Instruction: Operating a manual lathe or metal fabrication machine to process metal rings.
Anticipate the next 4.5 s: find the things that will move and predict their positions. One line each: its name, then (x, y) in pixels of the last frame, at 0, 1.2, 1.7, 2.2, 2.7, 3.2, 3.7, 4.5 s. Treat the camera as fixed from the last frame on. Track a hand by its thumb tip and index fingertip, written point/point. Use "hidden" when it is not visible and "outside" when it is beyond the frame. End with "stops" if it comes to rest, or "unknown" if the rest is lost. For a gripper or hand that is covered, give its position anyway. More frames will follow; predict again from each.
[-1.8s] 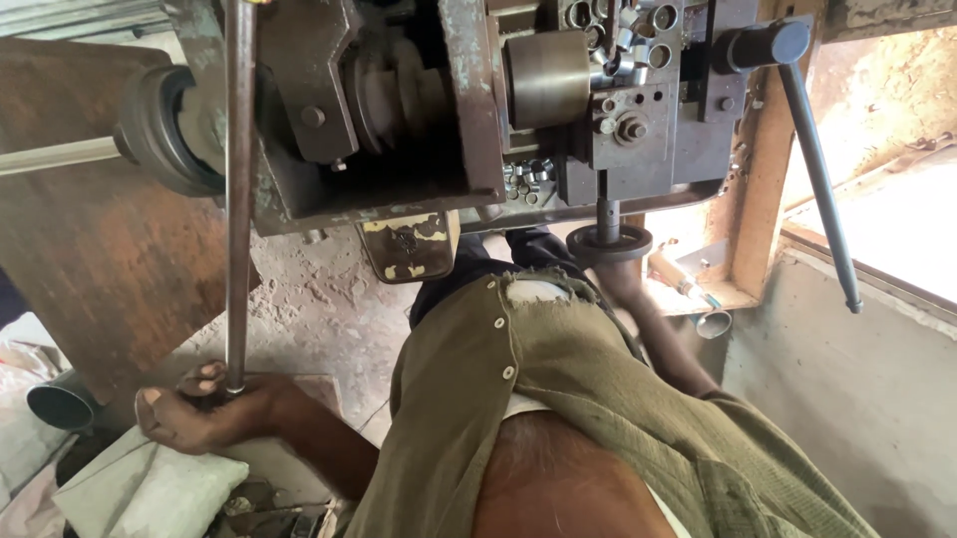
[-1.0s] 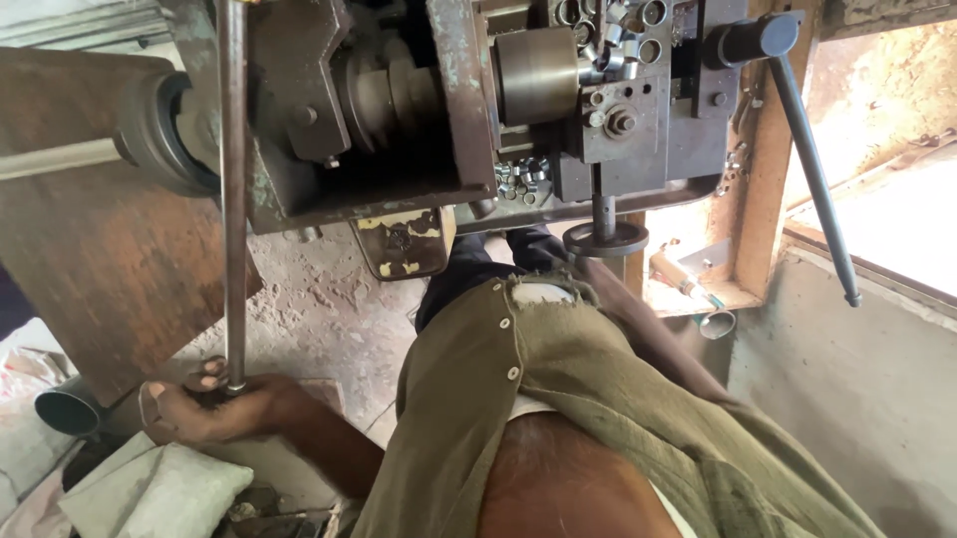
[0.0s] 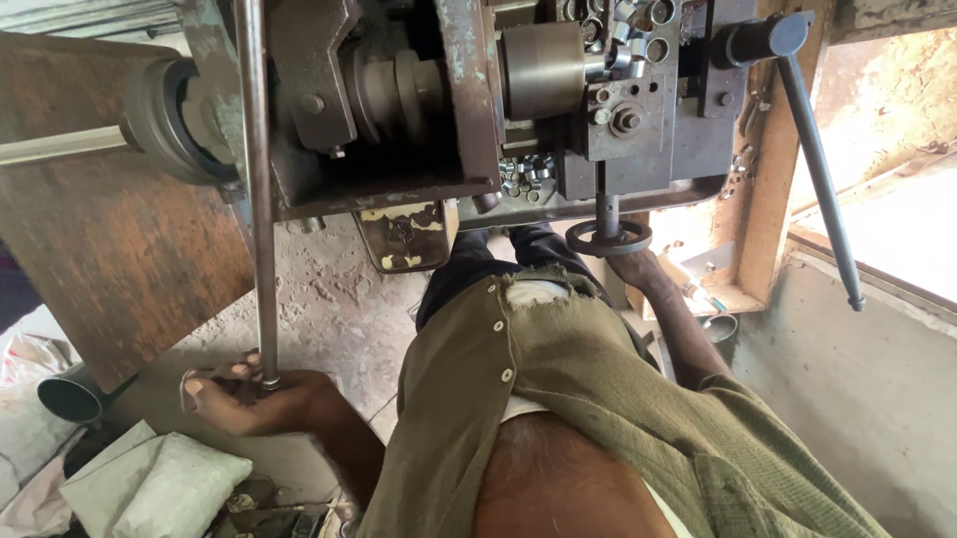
left hand: (238, 365)/(197, 386) (204, 372)/(160, 397) (210, 369)/(165, 393) (206, 368)/(164, 394) (204, 371)/(162, 395) (239, 375)/(196, 397) (202, 373)/(160, 401) (206, 375)/(161, 394)
right hand: (596, 240)/(588, 241) (669, 237)/(638, 231) (688, 232)/(641, 256) (692, 225)/(647, 252) (574, 242)/(581, 263) (604, 242)/(583, 239) (626, 246)/(623, 242) (692, 230)/(646, 259)

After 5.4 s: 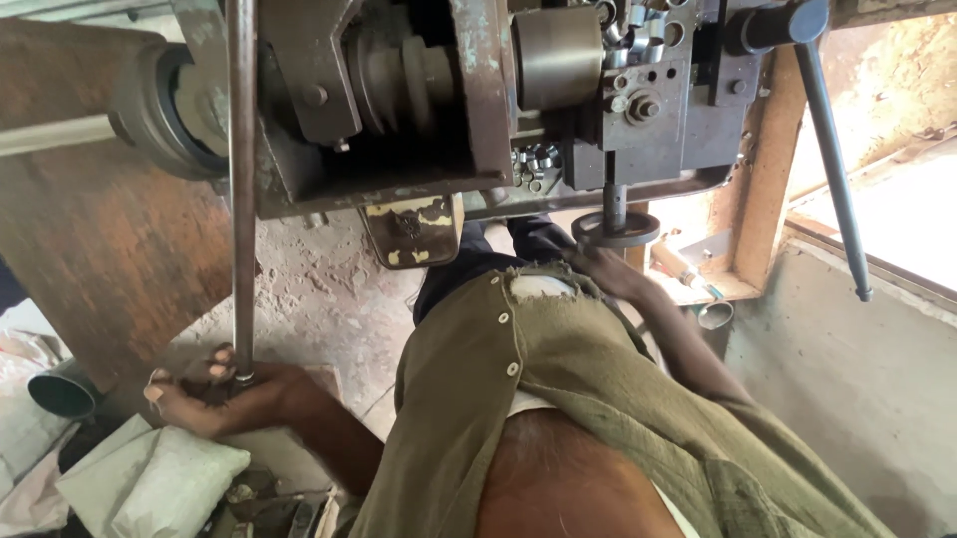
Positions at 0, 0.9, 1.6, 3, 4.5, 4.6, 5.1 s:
long shiny steel lever: (242, 176) (241, 175) (242, 178) (241, 178) (337, 158) (410, 145) (677, 99)
black handwheel: (615, 229) (617, 228) (616, 230) (622, 225) (650, 272) (662, 310) hidden
left hand: (211, 365)/(162, 392) (205, 366)/(159, 393) (208, 365)/(160, 393) (198, 362)/(156, 392) (237, 325)/(217, 322) (255, 279)/(264, 268) (497, 183)/(493, 174)
right hand: (576, 254)/(573, 258) (603, 244)/(599, 248) (693, 217)/(644, 242) (635, 228)/(633, 215) (657, 277)/(666, 262) (660, 278)/(668, 263) (689, 263)/(697, 250)

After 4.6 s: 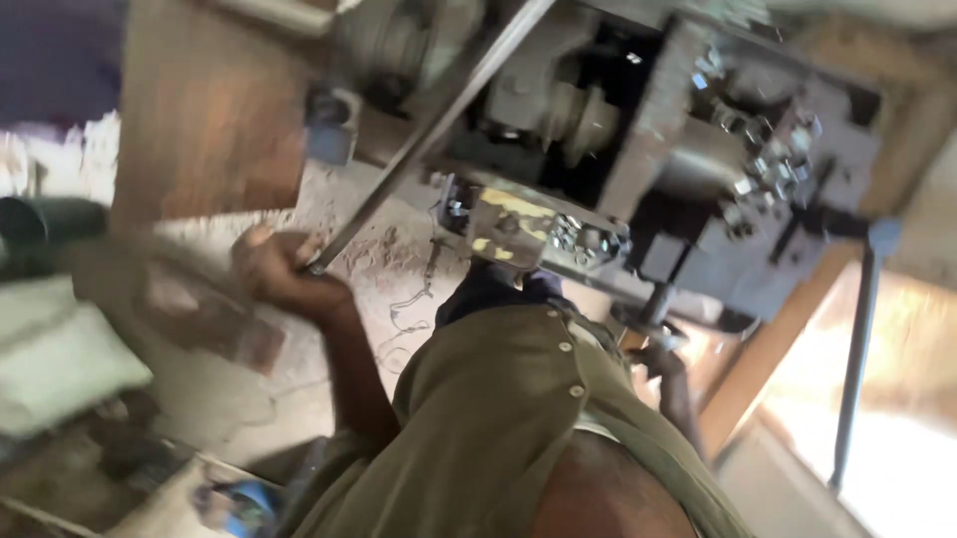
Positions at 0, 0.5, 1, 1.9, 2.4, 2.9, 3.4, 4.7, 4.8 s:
long shiny steel lever: (437, 126) (721, 98) (744, 64) (403, 139) (366, 174) (362, 154) (362, 158) (354, 184) (356, 184)
black handwheel: (649, 324) hidden hidden (634, 225) (615, 206) stops
bunch of small metal rings: (775, 161) (775, 161) (775, 161) (775, 161) (775, 161) (775, 161) (605, 39) (536, 69) (534, 75)
left hand: (260, 237)/(270, 227) (533, 163)/(529, 154) (618, 188)/(616, 142) (423, 226)/(394, 200) (408, 243)/(378, 236) (406, 242)/(390, 233) (401, 244)/(390, 238) (393, 255)/(383, 256) (392, 257)/(384, 258)
right hand: (648, 294)/(656, 282) (678, 282)/(685, 271) (699, 271)/(705, 262) (662, 217)/(670, 217) (720, 88)/outside (721, 18)/outside outside outside outside

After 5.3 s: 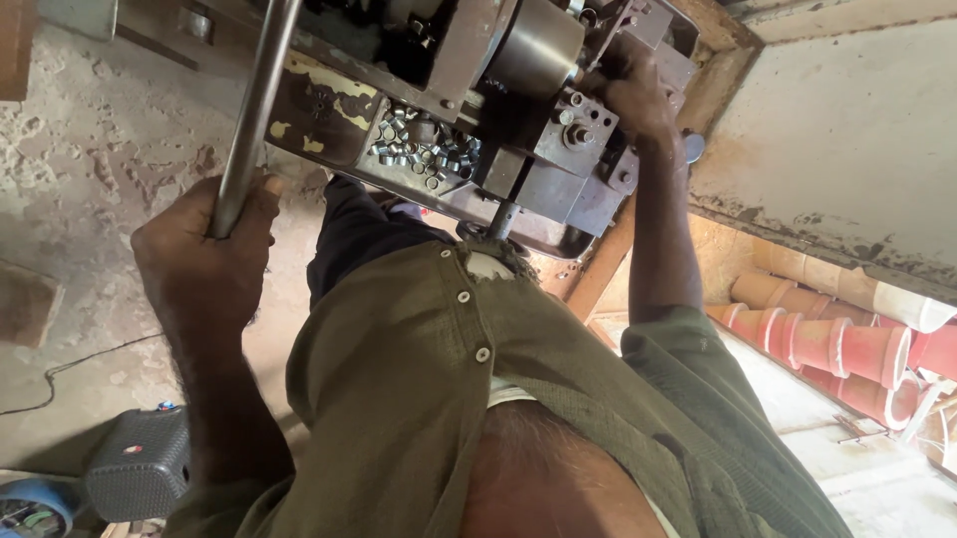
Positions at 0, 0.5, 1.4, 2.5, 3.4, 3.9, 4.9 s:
long shiny steel lever: (265, 70) (273, 68) (292, 59) (321, 62) (320, 60) (293, 65) (215, 79)
left hand: (273, 185)/(263, 187) (274, 185)/(263, 182) (276, 187)/(267, 186) (286, 187)/(277, 181) (284, 187)/(274, 177) (281, 184)/(268, 178) (251, 168)/(237, 149)
right hand: (586, 79)/(588, 51) (609, 63)/(620, 38) (596, 48)/(591, 27) (688, 105)/(685, 83) (632, 143)/(637, 128) (452, 196)/(454, 174) (457, 112)/(461, 104)

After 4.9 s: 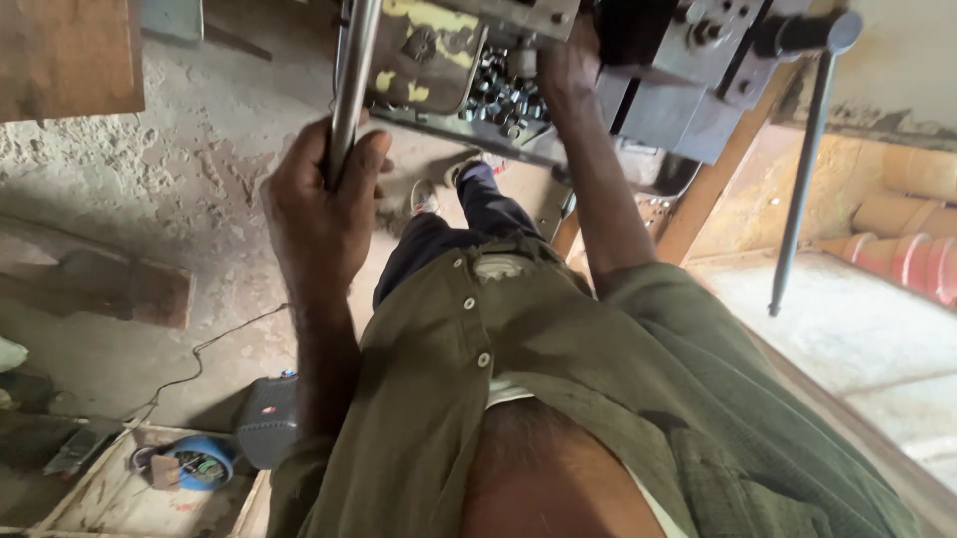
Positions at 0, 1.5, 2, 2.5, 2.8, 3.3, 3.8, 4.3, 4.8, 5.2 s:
long shiny steel lever: (360, 37) hidden hidden hidden hidden hidden outside outside outside outside
dark lever with round hub: (803, 173) hidden hidden hidden hidden (272, 306) (462, 162) (616, 172) (669, 167) (706, 145)
left hand: (379, 137)/(363, 120) (382, 61)/(384, 79) (375, 55)/(360, 85) (285, 259)/(238, 220) outside outside (536, 322)/(531, 320) (159, 172)/(141, 153) (148, 136)/(127, 144) (162, 179)/(134, 134)

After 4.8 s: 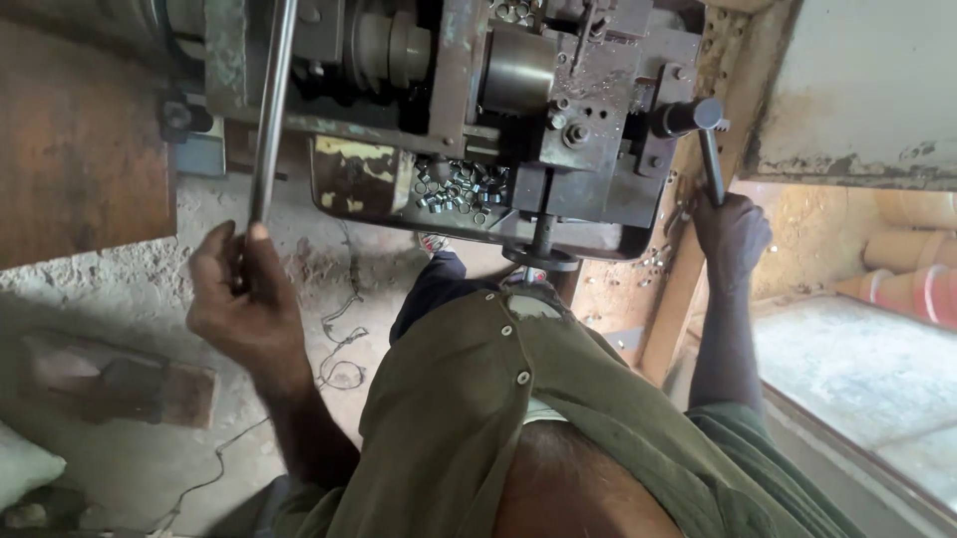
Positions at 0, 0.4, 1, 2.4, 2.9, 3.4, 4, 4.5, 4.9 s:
long shiny steel lever: (277, 82) (273, 82) (267, 64) outside (213, 7) (220, 12) outside outside outside
black handwheel: (540, 256) (540, 256) (540, 256) (565, 205) (571, 198) (578, 206) (585, 206) (582, 195) (575, 192)
dark lever with round hub: (715, 179) (749, 155) (755, 142) (772, 201) stops
left hand: (259, 233)/(245, 240) (271, 266)/(250, 234) (150, 238)/(167, 232) (200, 227)/(198, 223) (31, 241)/(60, 211) (42, 244)/(40, 207) (13, 231)/(71, 232) outside/(2, 201) (2, 220)/outside
right hand: (697, 186)/(718, 205) (728, 151)/(738, 171) (727, 157)/(763, 136) (548, 223)/(541, 213) (542, 230)/(527, 210) (539, 225)/(536, 214) (541, 226)/(546, 225) (531, 237)/(528, 236) (562, 234)/(554, 232)

